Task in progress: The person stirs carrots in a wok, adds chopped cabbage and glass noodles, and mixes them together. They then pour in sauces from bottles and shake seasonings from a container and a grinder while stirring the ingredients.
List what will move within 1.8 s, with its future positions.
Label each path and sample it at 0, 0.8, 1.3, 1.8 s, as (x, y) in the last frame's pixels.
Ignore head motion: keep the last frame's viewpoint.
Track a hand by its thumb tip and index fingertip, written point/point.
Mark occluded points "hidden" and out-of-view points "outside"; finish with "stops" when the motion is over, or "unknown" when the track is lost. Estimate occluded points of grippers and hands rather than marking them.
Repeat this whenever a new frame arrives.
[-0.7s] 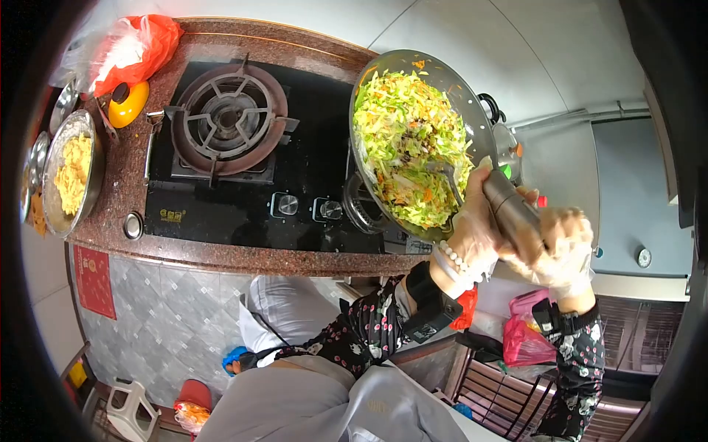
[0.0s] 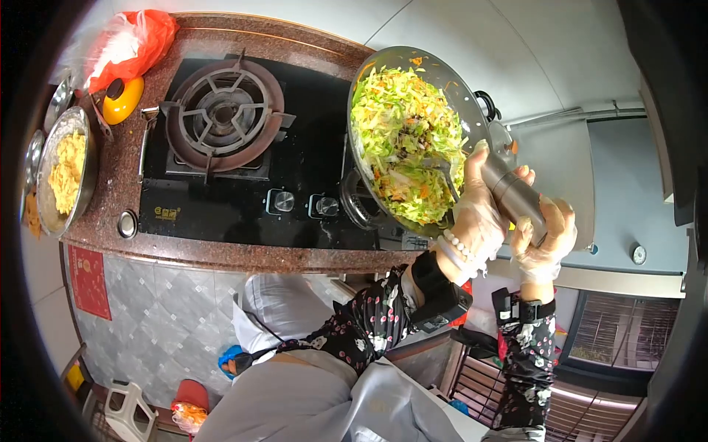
stainless steel pepper grinder: (514, 197) (502, 203) (499, 207) (507, 209)
left hand: (475, 146)/(509, 164) (494, 154)/(500, 163) (487, 162)/(491, 170) (465, 219)/(454, 171)
right hand: (526, 210)/(545, 192) (523, 199)/(510, 200) (515, 222)/(520, 211) (514, 214)/(528, 209)

